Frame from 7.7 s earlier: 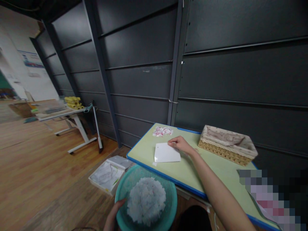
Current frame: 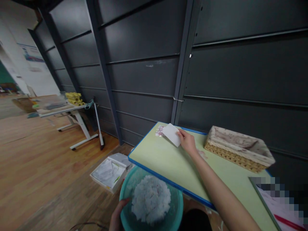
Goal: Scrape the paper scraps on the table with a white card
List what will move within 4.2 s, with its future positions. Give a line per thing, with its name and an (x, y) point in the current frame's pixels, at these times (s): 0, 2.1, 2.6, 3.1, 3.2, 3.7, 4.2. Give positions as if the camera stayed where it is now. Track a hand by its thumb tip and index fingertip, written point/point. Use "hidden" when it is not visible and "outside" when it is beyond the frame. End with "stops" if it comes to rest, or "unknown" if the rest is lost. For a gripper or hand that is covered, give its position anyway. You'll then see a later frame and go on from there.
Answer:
white card: (172, 135) (162, 132) (166, 138) (166, 140) (165, 142) (162, 143) (158, 150)
teal plastic basket of paper scraps: (151, 200) hidden hidden hidden (147, 199) (145, 199) (145, 201)
small white paper scrap: hidden hidden (158, 140) (158, 142) (158, 143) (154, 147) (149, 156)
right hand: (178, 132)/(176, 130) (171, 134)/(167, 127) (174, 142)/(172, 135) (175, 145)/(172, 140) (173, 147)/(171, 143) (171, 148)/(167, 145) (167, 156)/(166, 157)

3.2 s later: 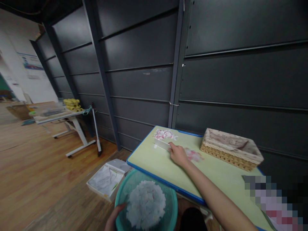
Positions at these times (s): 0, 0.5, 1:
white card: (162, 145) (159, 147) (156, 153)
small white paper scrap: (155, 147) (152, 151) (148, 159)
left hand: (129, 204)/(133, 200) (126, 204)/(129, 204) (125, 203)/(128, 204)
right hand: (171, 149)/(168, 146) (169, 151)/(165, 148) (165, 159)/(164, 159)

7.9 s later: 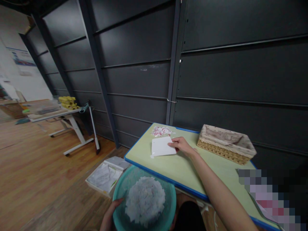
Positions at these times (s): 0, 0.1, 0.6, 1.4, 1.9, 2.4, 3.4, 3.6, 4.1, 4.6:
white card: (163, 146) (162, 147) (161, 147) (172, 141) (172, 140) (173, 137) (167, 141) (167, 144) (172, 142) (170, 143)
left hand: (126, 199)/(130, 193) (127, 199)/(131, 193) (132, 196)/(136, 191) (132, 198)/(135, 194) stops
right hand: (169, 145)/(169, 147) (169, 146)/(169, 148) (169, 145)/(168, 148) (179, 138)/(178, 140) (179, 136)/(178, 140) (180, 135)/(179, 138) (174, 139)/(173, 142) (173, 139)/(173, 143) (178, 138)/(178, 141) (175, 140)/(177, 143)

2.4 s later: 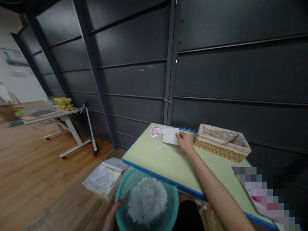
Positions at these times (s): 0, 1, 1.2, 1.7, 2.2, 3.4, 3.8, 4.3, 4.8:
white card: (171, 137) (164, 141) (164, 144) (169, 142) (167, 143) (157, 154) (168, 141) stops
right hand: (177, 134)/(176, 138) (171, 138)/(170, 142) (171, 139)/(170, 143) (176, 138)/(176, 141) (173, 140)/(174, 143) (164, 147)/(167, 151) (175, 137)/(175, 140) (173, 138)/(174, 143) (173, 138)/(172, 141)

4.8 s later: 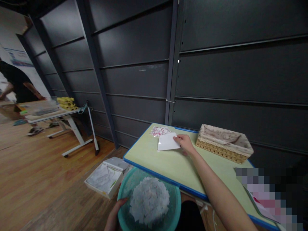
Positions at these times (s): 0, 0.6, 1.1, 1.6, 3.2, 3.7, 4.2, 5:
white card: (168, 142) (168, 142) (166, 144) (163, 146) (166, 146) (175, 137) (180, 163) (177, 179)
teal plastic basket of paper scraps: (149, 201) (149, 201) (149, 201) (149, 201) hidden hidden (152, 201) (157, 204)
right hand: (174, 138)/(173, 141) (173, 138)/(173, 142) (172, 139)/(172, 143) (170, 143)/(171, 147) (174, 154)/(173, 153) (182, 141)/(182, 141) (188, 169)/(188, 173) (190, 192)/(194, 199)

